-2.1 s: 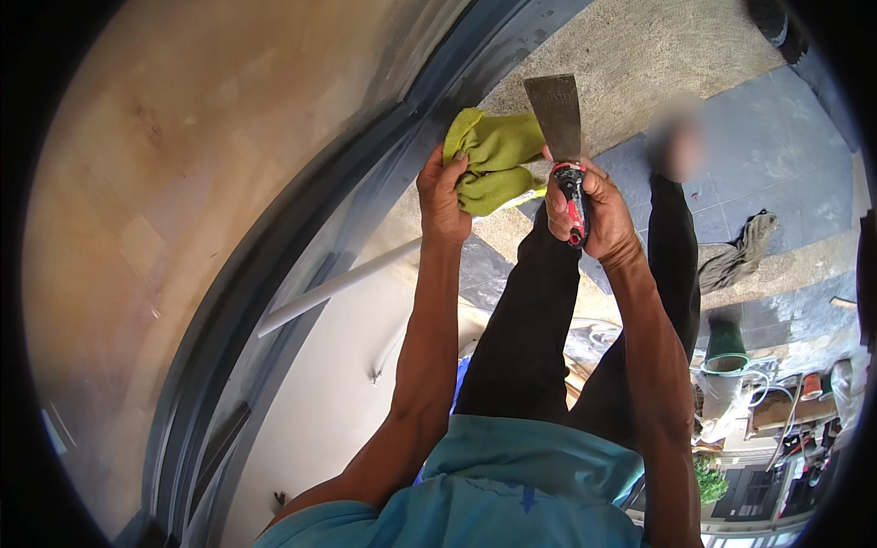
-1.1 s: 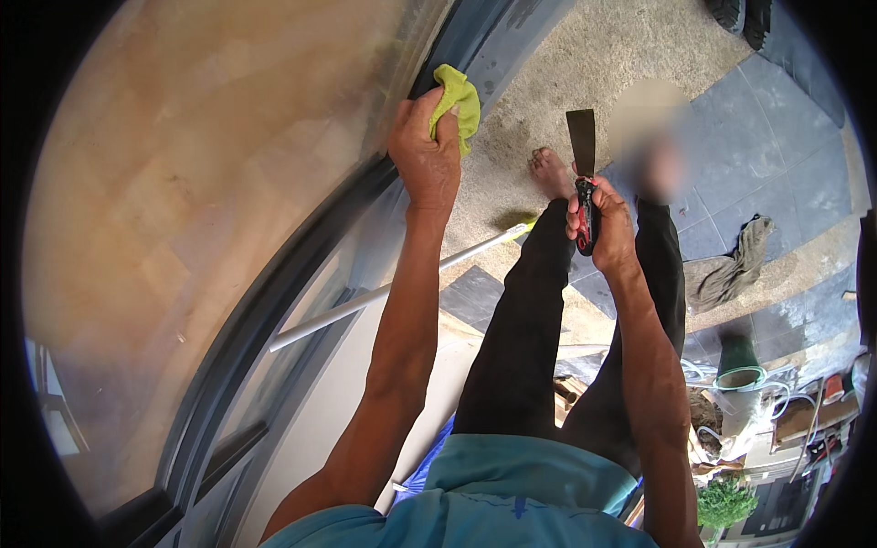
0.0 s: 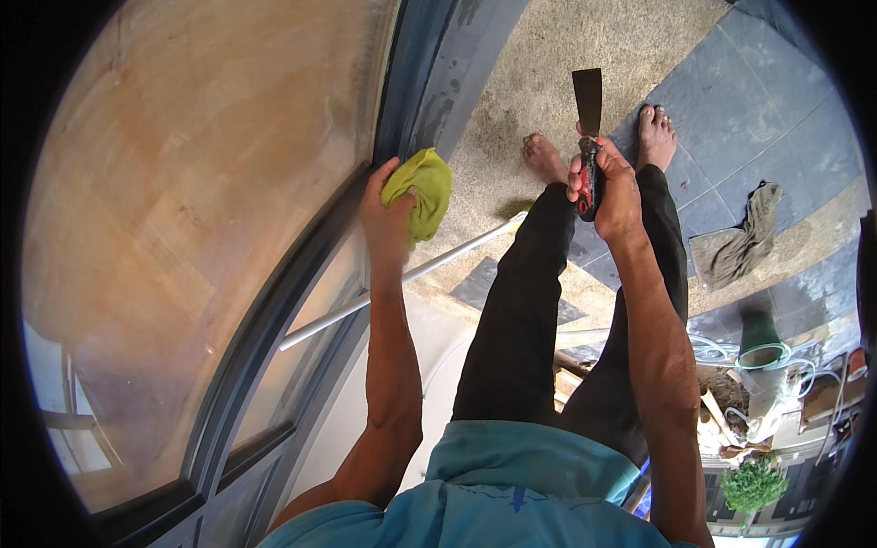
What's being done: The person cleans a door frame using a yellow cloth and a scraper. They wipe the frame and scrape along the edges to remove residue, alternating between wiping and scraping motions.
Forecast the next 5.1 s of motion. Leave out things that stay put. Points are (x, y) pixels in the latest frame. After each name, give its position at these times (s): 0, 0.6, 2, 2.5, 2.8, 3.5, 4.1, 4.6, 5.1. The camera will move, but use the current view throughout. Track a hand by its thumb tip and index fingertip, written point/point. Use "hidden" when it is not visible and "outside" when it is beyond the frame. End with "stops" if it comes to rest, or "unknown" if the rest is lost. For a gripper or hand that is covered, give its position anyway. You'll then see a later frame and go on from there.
yellow cloth: (422, 192) (456, 131) outside (479, 22) (471, 89) outside outside outside outside
scraper with red and black handle: (588, 141) (590, 137) (613, 118) (615, 116) (617, 115) (626, 105) (676, 108) (703, 129) (703, 95)
left hand: (410, 192)/(399, 163) (440, 114)/(423, 111) outside (485, 28)/(472, 14) (469, 75)/(453, 63) outside outside outside unknown
right hand: (598, 148)/(578, 136) (600, 144)/(581, 129) (620, 127)/(605, 109) (623, 126)/(606, 106) (623, 128)/(608, 106) (634, 117)/(619, 94) (679, 120)/(667, 103) (711, 138)/(700, 121) (712, 106)/(697, 93)

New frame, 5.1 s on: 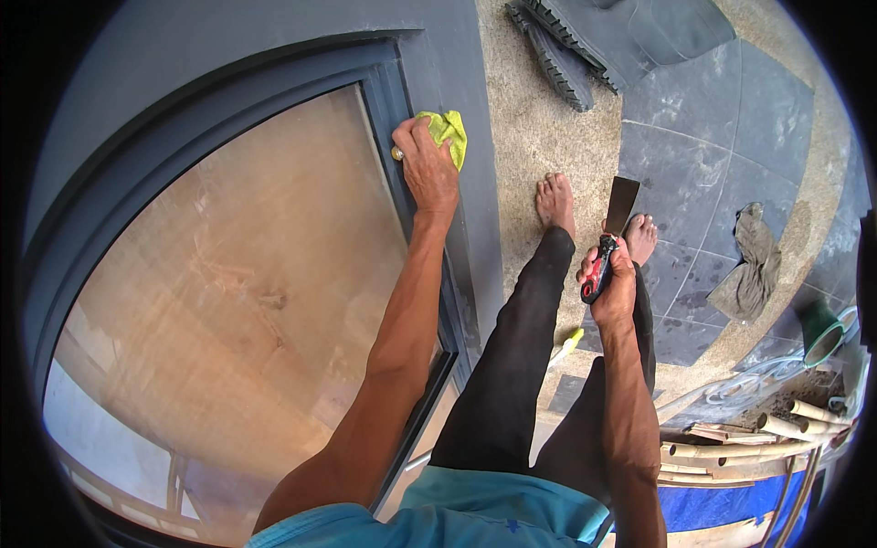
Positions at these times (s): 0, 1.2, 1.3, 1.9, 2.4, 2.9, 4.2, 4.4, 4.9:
yellow cloth: (443, 136) (444, 73) (438, 74) (454, 183) (439, 73) (414, 93) (452, 150) (441, 175) (389, 99)
scraper with red and black handle: (610, 238) (625, 228) (627, 227) (623, 227) (621, 223) (630, 224) stops
left hand: (446, 139)/(429, 117) (435, 70)/(442, 57) (430, 68)/(435, 54) (449, 178)/(444, 158) (441, 93)/(448, 79) (447, 118)/(451, 119) (441, 152)/(443, 138) (428, 172)/(437, 160) (384, 118)/(381, 80)
right hand: (618, 243)/(605, 239) (636, 234)/(621, 225) (636, 234)/(621, 224) (633, 232)/(618, 226) (631, 228)/(616, 220) stops

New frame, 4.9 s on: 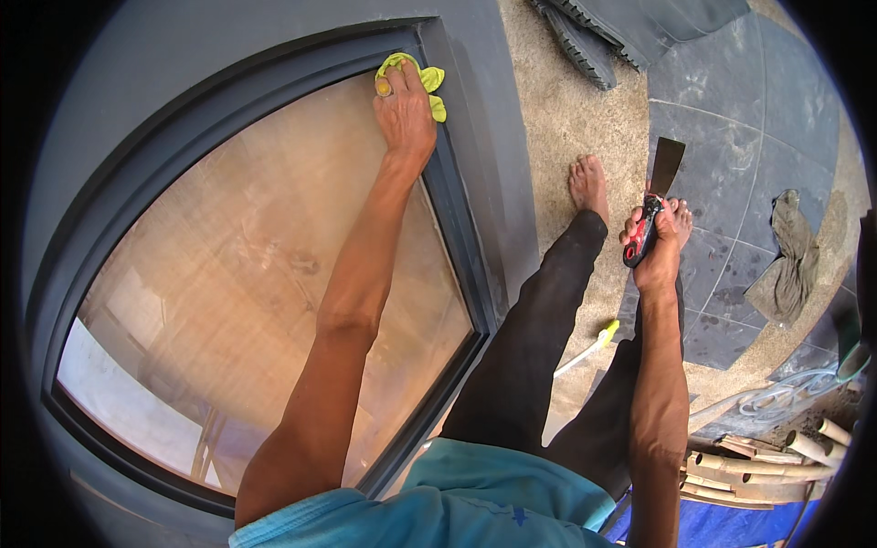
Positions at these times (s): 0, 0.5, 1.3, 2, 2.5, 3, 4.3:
yellow cloth: (417, 82) (417, 81) (319, 116) (317, 144) (313, 132) (295, 135) (417, 84)
scraper with red and black handle: (655, 199) (656, 194) (647, 202) (441, 155) (404, 132) (345, 121) (436, 84)
left hand: (413, 100)/(408, 65) (402, 99)/(406, 73) (303, 135)/(306, 105) (295, 160)/(300, 125) (275, 160)/(277, 129) (276, 169)/(273, 141) (406, 109)/(389, 85)
right hand: (661, 206)/(648, 198) (663, 203)/(650, 195) (652, 211)/(639, 197) (482, 195)/(445, 149) (442, 160)/(403, 122) (375, 140)/(349, 113) (432, 95)/(434, 78)

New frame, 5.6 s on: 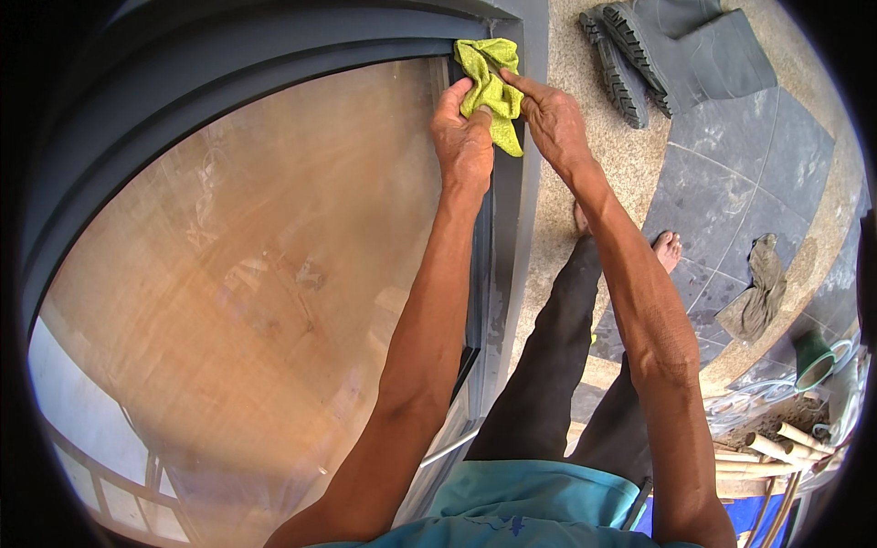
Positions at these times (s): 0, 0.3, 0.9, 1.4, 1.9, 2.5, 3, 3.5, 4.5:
yellow cloth: (489, 88) (487, 86) (493, 82) (489, 89) (487, 91) (451, 103) (308, 157) (176, 236) (213, 405)
scraper with red and black handle: (500, 74) (497, 75) (512, 138) (500, 83) (498, 82) (461, 91) (321, 144) (198, 224) (257, 401)
left hand: (488, 105)/(470, 79) (481, 105)/(468, 80) (481, 124)/(477, 90) (482, 129)/(473, 97) (489, 127)/(473, 96) (445, 157)/(419, 119) (319, 257)/(278, 209) (221, 340)/(176, 290) (254, 466)/(229, 415)
right hand: (518, 100)/(504, 75) (515, 101)/(500, 78) (507, 101)/(490, 90) (515, 99)/(494, 78) (519, 97)/(499, 76) (488, 118)/(463, 84) (377, 193)/(327, 130) (271, 235)/(182, 196) (339, 426)/(233, 393)

